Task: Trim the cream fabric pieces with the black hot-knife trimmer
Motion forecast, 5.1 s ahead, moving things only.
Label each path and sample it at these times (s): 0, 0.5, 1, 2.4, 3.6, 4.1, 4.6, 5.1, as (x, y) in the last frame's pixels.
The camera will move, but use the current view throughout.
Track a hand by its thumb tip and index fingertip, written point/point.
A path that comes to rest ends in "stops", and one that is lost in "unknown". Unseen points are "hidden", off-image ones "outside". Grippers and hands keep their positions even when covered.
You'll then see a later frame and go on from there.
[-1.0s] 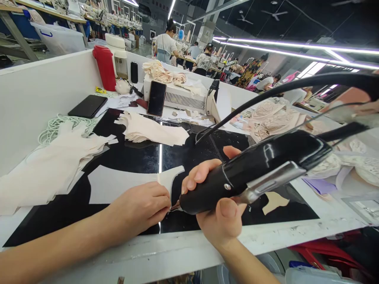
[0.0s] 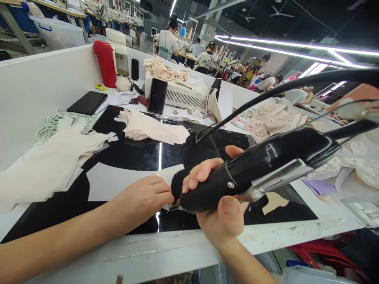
black hot-knife trimmer: (257, 170) (255, 170) (254, 169) (251, 166) (252, 174) (264, 152) (255, 152) (254, 152)
cream fabric piece: (131, 180) (130, 180) (129, 180) (127, 180) (130, 180) (124, 194) (121, 193) (122, 191)
left hand: (166, 198)/(168, 210) (161, 203)/(173, 207) (160, 203)/(171, 208) (158, 203)/(169, 207) (154, 202)/(167, 206) (151, 215)/(168, 228) (177, 205)/(183, 197) (176, 203)/(182, 196)
right hand: (224, 195)/(231, 154) (222, 192)/(232, 152) (221, 191)/(230, 153) (214, 181)/(228, 149) (215, 199)/(225, 161) (238, 159)/(240, 152) (230, 158)/(233, 154) (228, 159)/(230, 154)

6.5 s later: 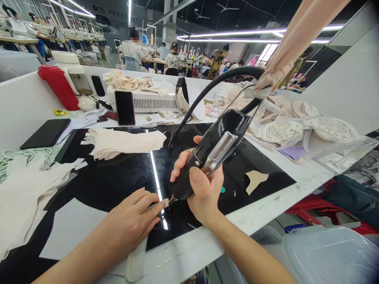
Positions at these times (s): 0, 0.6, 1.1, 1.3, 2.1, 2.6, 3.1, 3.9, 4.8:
black hot-knife trimmer: (211, 151) (217, 153) (214, 150) (199, 150) (207, 151) (202, 156) (209, 155) (207, 158) (229, 173)
cream fabric piece: (97, 223) (95, 223) (93, 223) (94, 222) (94, 222) (95, 223) (96, 222) (95, 222) (109, 214)
left hand: (158, 214)/(169, 203) (137, 218)/(161, 214) (138, 217)/(161, 215) (137, 217)/(160, 215) (140, 217)/(158, 215) (140, 216)/(158, 215) (141, 216)/(157, 215) (135, 220)/(159, 215) (125, 229)/(152, 214)
right hand: (188, 167)/(193, 155) (191, 171)/(197, 159) (191, 165)/(197, 153) (177, 166)/(183, 154) (185, 162)/(194, 146) (182, 175)/(191, 148) (186, 169)/(194, 152) (185, 172)/(194, 156) (197, 194)/(206, 162)

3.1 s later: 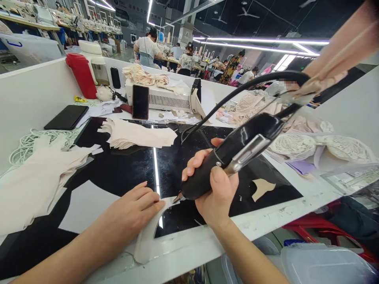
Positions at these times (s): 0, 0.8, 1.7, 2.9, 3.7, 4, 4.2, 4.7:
black hot-knife trimmer: (232, 154) (229, 156) (253, 172) (235, 155) (215, 150) (215, 149) (214, 151) (222, 151)
cream fabric piece: (108, 204) (108, 205) (120, 199) (121, 203) (122, 203) (122, 203) (122, 203) (122, 200)
left hand: (148, 205)/(164, 207) (144, 209)/(166, 207) (133, 216)/(160, 205) (162, 250)/(168, 210) (164, 248)/(168, 211) (166, 247)/(168, 212) (167, 247)/(169, 213) (159, 246)/(167, 215)
right hand: (209, 164)/(214, 150) (207, 167)/(213, 153) (219, 188)/(227, 160) (207, 168)/(214, 149) (193, 161)/(198, 153) (192, 162)/(196, 154) (190, 162)/(194, 158) (197, 164)/(200, 159)

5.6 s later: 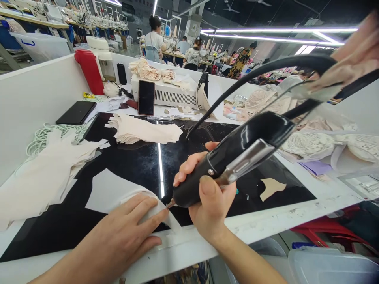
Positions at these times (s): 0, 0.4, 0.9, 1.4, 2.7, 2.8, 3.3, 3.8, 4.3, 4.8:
black hot-knife trimmer: (233, 158) (237, 156) (221, 151) (211, 148) (247, 158) (245, 161) (244, 160) (247, 160) stops
cream fabric piece: (129, 193) (127, 194) (128, 195) (129, 194) (146, 201) (146, 201) (134, 204) (133, 201) stops
left hand: (163, 237)/(171, 212) (157, 241)/(167, 215) (154, 242)/(167, 216) (156, 241)/(167, 217) (145, 200)/(146, 205) (145, 201)/(145, 207) (169, 223)/(173, 224) (164, 216)/(172, 211) (158, 214)/(168, 210) (154, 213)/(167, 210)
right hand: (199, 175)/(203, 166) (203, 175)/(210, 148) (191, 163)/(201, 143) (184, 159)/(193, 146) (215, 180)/(218, 150) (214, 181)/(217, 151) (211, 183)/(216, 152) stops

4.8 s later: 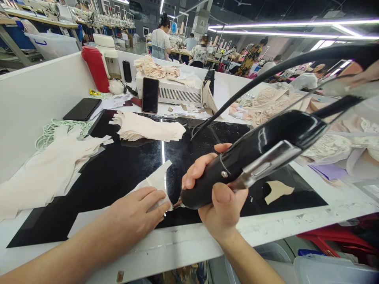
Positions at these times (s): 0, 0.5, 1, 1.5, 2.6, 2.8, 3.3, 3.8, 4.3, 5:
black hot-knife trimmer: (252, 159) (253, 152) (238, 151) (232, 145) (241, 158) (241, 157) (231, 150) (227, 147) (231, 151) (233, 152)
cream fabric piece: (133, 197) (134, 197) (133, 197) (133, 196) (145, 221) (144, 222) (146, 222) (146, 221) (154, 227) (135, 236)
left hand: (155, 210)/(167, 207) (156, 210)/(168, 207) (159, 211)/(171, 204) (158, 209)/(168, 204) (146, 210)/(161, 207) (146, 209)/(161, 208) (148, 207)/(162, 206) (147, 208)/(162, 206) (158, 221)/(161, 219) (151, 208)/(158, 206)
right hand: (212, 183)/(218, 152) (213, 168)/(222, 145) (206, 164)/(214, 144) (202, 155)/(212, 144) (203, 175)/(212, 149) (204, 176)/(213, 150) (199, 163)/(208, 143) (195, 160)/(205, 141) (195, 165)/(205, 145) (195, 168)/(206, 147)

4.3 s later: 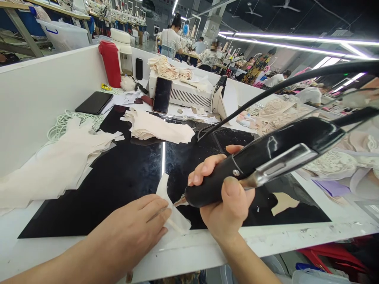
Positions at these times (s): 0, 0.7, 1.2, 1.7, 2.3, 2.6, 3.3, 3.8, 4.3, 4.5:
black hot-knife trimmer: (262, 162) (265, 163) (261, 157) (253, 153) (237, 146) (237, 144) (231, 149) (239, 153) (236, 144) (234, 146)
cream fabric piece: (163, 229) (144, 236) (141, 241) (141, 241) (141, 242) (140, 242) (142, 237) stops
left hand: (168, 223)/(169, 221) (161, 209)/(166, 207) (160, 215)/(166, 208) (159, 215)/(167, 207) (159, 214)/(167, 207) (160, 214)/(167, 208) (156, 201)/(165, 199) (154, 199)/(162, 201) stops
right hand: (223, 172)/(229, 152) (224, 175)/(231, 154) (220, 165)/(227, 147) (213, 161)/(222, 145) (205, 154)/(215, 140) (205, 149)/(213, 141) (200, 158)/(208, 154) (205, 164)/(212, 159) (204, 155)/(207, 152) (200, 155)/(205, 152)

